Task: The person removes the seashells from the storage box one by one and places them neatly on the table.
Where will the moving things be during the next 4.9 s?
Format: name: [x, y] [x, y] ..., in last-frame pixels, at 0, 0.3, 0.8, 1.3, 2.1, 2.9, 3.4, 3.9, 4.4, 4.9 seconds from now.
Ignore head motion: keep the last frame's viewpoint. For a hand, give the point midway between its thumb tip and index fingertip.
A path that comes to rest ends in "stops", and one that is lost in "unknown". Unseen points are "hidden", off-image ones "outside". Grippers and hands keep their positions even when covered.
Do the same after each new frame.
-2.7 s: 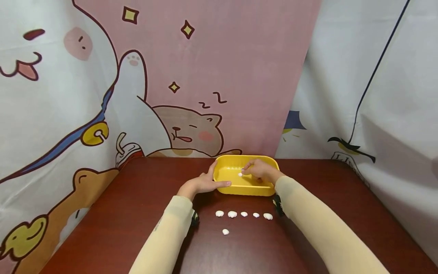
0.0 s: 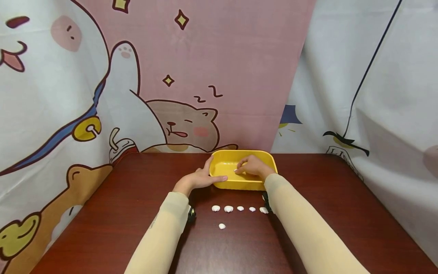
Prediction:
white seashell: [236, 170] [236, 170] [236, 170] [234, 171] hidden [239, 175] [240, 176] [239, 171] [235, 170] [231, 198]
right hand: [242, 171] [242, 171] [240, 170] [239, 171] [243, 174] [245, 177] [245, 178] [243, 172] [240, 173] [237, 201]

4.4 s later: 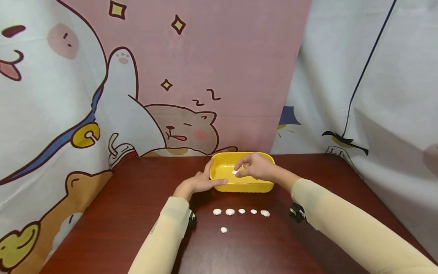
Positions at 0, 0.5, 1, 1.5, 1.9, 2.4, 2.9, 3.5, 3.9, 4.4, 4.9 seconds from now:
white seashell: [235, 172] [232, 201] [238, 228] [239, 224] [237, 228] stops
white seashell: hidden [263, 170] [263, 170] [263, 170] [263, 170] [263, 170] [263, 170] [263, 170] [256, 171] [249, 172] [246, 173]
right hand: [240, 175] [237, 204] [243, 231] [244, 229] [242, 231] [242, 228] [246, 191] [256, 160] [258, 171] [254, 176] [252, 173]

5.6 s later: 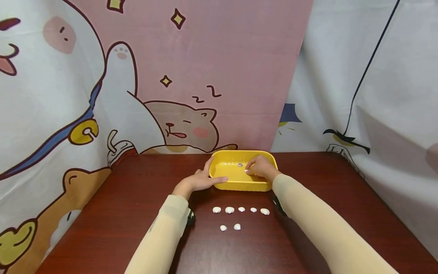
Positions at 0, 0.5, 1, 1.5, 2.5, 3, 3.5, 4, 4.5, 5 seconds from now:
white seashell: [247, 171] [246, 172] [245, 173] [248, 161] [251, 156] [252, 174] [250, 207] [250, 222] stops
right hand: [251, 172] [251, 173] [251, 174] [253, 164] [256, 158] [258, 178] [256, 210] [255, 225] stops

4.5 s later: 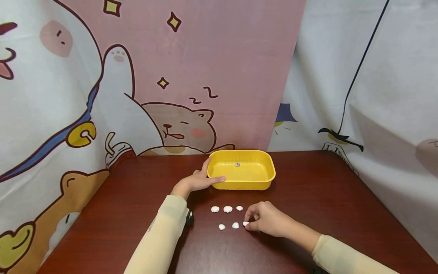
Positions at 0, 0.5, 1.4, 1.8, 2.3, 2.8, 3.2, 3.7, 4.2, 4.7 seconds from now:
right hand: [251, 227] [250, 226] [251, 226] [250, 224] [249, 223] [245, 192] [239, 167] [239, 157] [241, 162] [241, 164]

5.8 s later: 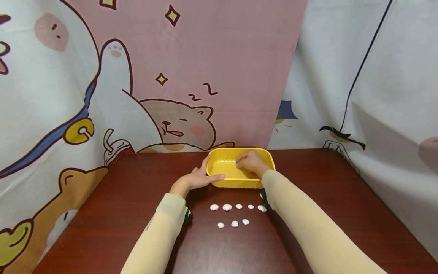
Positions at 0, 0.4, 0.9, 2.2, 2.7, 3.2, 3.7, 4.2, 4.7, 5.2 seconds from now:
white seashell with purple inside: [237, 164] [236, 165] [236, 164] [235, 165] [235, 167] [238, 154] [248, 166] [251, 198] [258, 223] [260, 224]
right hand: [241, 165] [241, 165] [241, 164] [240, 167] [239, 167] [243, 157] [253, 168] [257, 200] [264, 225] [265, 225]

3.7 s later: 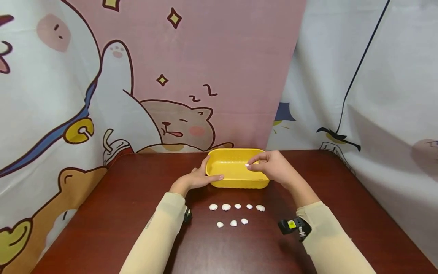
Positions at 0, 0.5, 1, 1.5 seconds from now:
white seashell with purple inside: [248, 165] [250, 196] [257, 221] [258, 222]
right hand: [252, 168] [256, 200] [262, 224] [263, 224]

